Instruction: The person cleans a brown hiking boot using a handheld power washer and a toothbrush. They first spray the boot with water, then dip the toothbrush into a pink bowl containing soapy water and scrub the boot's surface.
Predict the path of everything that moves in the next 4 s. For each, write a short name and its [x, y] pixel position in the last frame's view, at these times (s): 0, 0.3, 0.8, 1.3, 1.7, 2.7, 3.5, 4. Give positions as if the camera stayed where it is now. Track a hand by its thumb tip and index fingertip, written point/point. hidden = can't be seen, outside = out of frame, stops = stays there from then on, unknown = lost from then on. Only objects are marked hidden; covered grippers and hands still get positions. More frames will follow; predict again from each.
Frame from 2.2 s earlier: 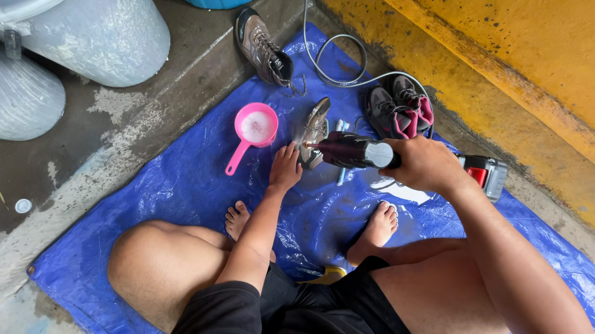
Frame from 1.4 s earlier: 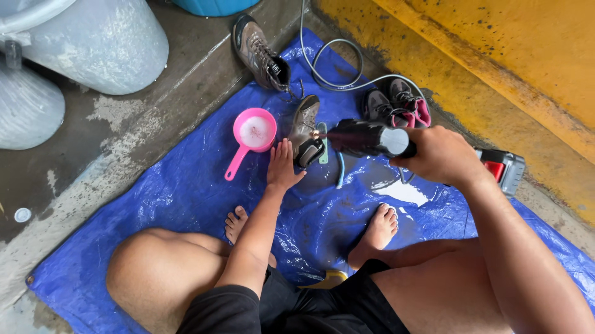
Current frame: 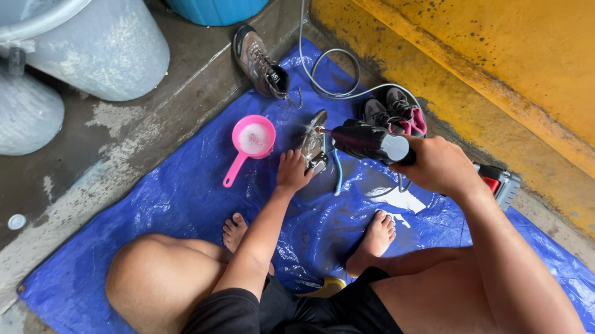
brown hiking boot: [312, 141] [310, 146] [311, 145] [309, 156] stops
black cordless power washer: [390, 148] [394, 149] [396, 148] [391, 153] [380, 164] [389, 149] [383, 159] [378, 167]
left hand: [313, 172]/[302, 160] [300, 139]/[295, 120] [308, 145]/[300, 144] [306, 142]/[303, 143] [295, 144]/[298, 141] [293, 148]/[298, 146] [296, 137]/[300, 142] [303, 141]/[302, 141]
right hand: [392, 168]/[401, 153] [393, 171]/[401, 151] [396, 169]/[401, 149] [396, 172]/[399, 152] [386, 182]/[384, 156] [392, 166]/[397, 143] [386, 179]/[387, 159] [381, 185]/[381, 163]

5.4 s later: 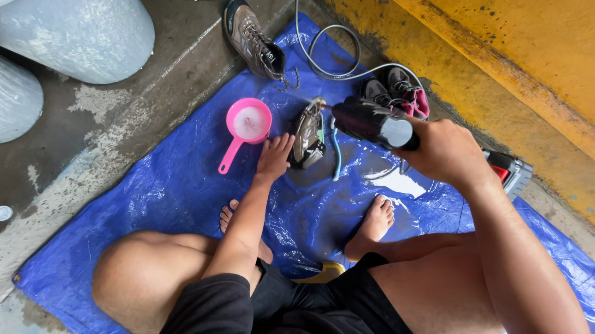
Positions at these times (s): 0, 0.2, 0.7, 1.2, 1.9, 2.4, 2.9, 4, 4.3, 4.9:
brown hiking boot: [308, 133] [308, 126] [309, 123] [310, 125] [307, 110] [297, 115] [316, 105] [296, 121] [294, 125] [289, 124]
black cordless power washer: [392, 131] [390, 135] [369, 144] [390, 149] [419, 146] [414, 144] [414, 140] [393, 149] [397, 145] [391, 167]
left hand: [289, 164]/[293, 136] [289, 142]/[290, 123] [278, 144]/[273, 135] [292, 151]/[286, 132] [310, 142]/[312, 116] [301, 149]/[308, 130] [315, 108]/[304, 103] [297, 113]/[284, 81] [298, 123]/[285, 84] [295, 105]/[281, 85]
right hand: [395, 153]/[400, 128] [391, 158]/[401, 143] [369, 165]/[379, 149] [396, 167]/[401, 149] [419, 168]/[426, 150] [415, 167]/[417, 141] [429, 162]/[423, 134] [407, 179]/[403, 143] [409, 173]/[410, 141] [400, 190]/[397, 160]

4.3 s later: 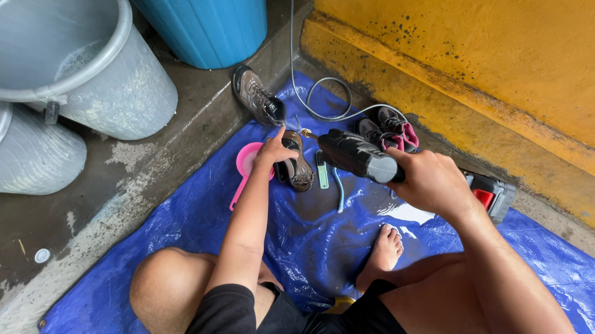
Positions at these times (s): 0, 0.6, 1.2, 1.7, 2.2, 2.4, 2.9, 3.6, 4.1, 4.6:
brown hiking boot: [295, 161] [290, 160] [293, 138] [289, 145] [291, 144] [299, 155] [305, 155] [306, 163] [307, 153] [310, 153]
black cordless power washer: [377, 164] [376, 185] [389, 174] [385, 172] [384, 174] [389, 167] [388, 178] [395, 187] [371, 188] [360, 188]
left hand: [298, 159]/[285, 127] [294, 143]/[281, 128] [298, 146]/[275, 121] [296, 149]/[273, 140] [300, 151]/[275, 140] [304, 170]/[285, 149] [297, 182]/[295, 154] [305, 179]/[305, 193] [295, 164]/[285, 171] [297, 167]/[287, 172]
right hand: [389, 187]/[387, 160] [386, 205]/[381, 179] [420, 195]/[412, 185] [411, 194]/[406, 184] [406, 196]/[398, 182] [396, 191]/[403, 175] [411, 199]/[405, 186] [396, 209]/[401, 192] [387, 202]/[379, 187] [379, 199]/[371, 187]

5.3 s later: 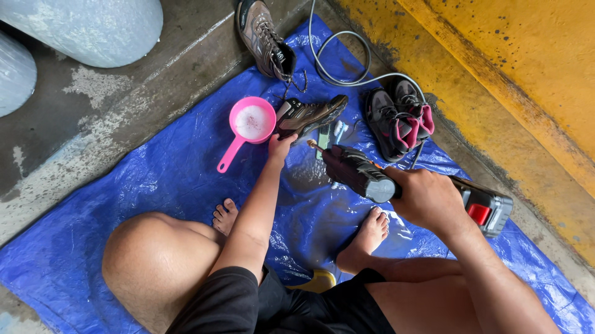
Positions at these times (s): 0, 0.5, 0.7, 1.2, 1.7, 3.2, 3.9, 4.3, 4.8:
brown hiking boot: [310, 116] [312, 113] [310, 110] [311, 111] [315, 118] [300, 147] [294, 146] stops
black cordless power washer: [377, 182] [387, 178] [392, 175] [400, 167] [401, 169] [393, 148] [399, 152] [403, 160] [401, 169]
left hand: [300, 132]/[282, 132] [300, 143]/[302, 130] [307, 148]/[307, 120] [309, 148]/[316, 118] [298, 144]/[310, 118] [320, 136]/[316, 107] [309, 132]/[308, 101] stops
right hand: [397, 198]/[385, 178] [407, 196]/[399, 176] [412, 198]/[407, 174] [418, 192]/[412, 162] [415, 192]/[412, 166] [404, 167]/[400, 145] [411, 177]/[410, 153] [413, 183]/[413, 154] [411, 190]/[408, 163]

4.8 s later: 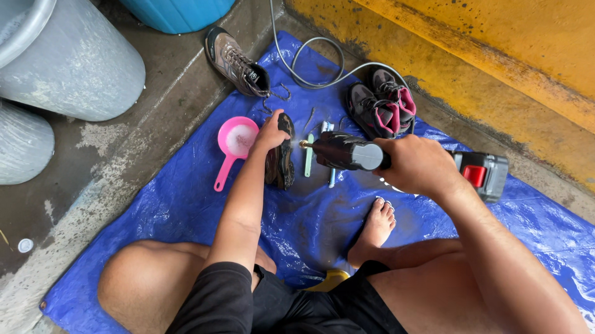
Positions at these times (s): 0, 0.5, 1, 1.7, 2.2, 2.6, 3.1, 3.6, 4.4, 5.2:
brown hiking boot: [282, 154] [283, 153] [282, 153] [283, 153] [284, 153] [283, 155] [284, 155] [284, 155] [284, 154] [285, 140]
black cordless power washer: [364, 155] [363, 160] [364, 158] [373, 150] [365, 149] [362, 147] [349, 147] [340, 146] [348, 152] [378, 139]
left hand: [290, 139]/[283, 111] [292, 137]/[283, 109] [289, 133]/[282, 110] [287, 127]/[283, 111] [286, 121]/[284, 111] [287, 120]/[291, 114] [286, 124]/[289, 110] [287, 125]/[285, 109] [291, 130]/[285, 112] [288, 143]/[291, 163]
right hand: [377, 173]/[372, 148] [373, 178]/[370, 153] [377, 180]/[372, 152] [384, 172]/[384, 150] [374, 171]/[376, 149] [375, 169]/[374, 146] [363, 167]/[359, 142] [353, 165]/[350, 141] [357, 173]/[357, 149] [376, 162]/[394, 150]

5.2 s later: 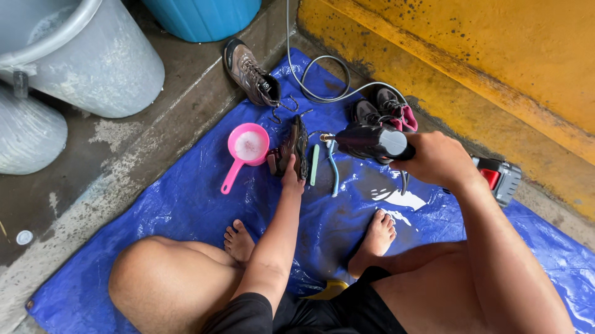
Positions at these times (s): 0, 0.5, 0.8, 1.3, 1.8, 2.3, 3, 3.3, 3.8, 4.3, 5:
brown hiking boot: [292, 148] [294, 133] [295, 133] [296, 136] [313, 117] [329, 106] [335, 110] [331, 113] [329, 118] [333, 122] [332, 115]
black cordless power washer: [389, 144] [377, 165] [373, 164] [407, 119] [365, 119] [393, 106] [385, 116] [379, 120] [392, 116] [393, 116] [405, 98]
left hand: [295, 150]/[295, 172] [288, 136]/[300, 142] [289, 136]/[303, 152] [282, 146]/[294, 156] [297, 130]/[305, 136] [307, 133]/[320, 132] [310, 135]/[331, 135] [308, 137]/[331, 140] [302, 141]/[327, 142] [308, 143]/[329, 145] [310, 138]/[314, 132]
right hand: [387, 165]/[402, 155] [393, 180]/[391, 168] [384, 184]/[385, 162] [398, 129]/[411, 140] [357, 118]/[365, 119] [387, 94]/[392, 107] [382, 117]/[400, 118] [378, 120]/[394, 126] [394, 114]/[407, 119] [397, 111]/[410, 118] [353, 92]/[366, 85]

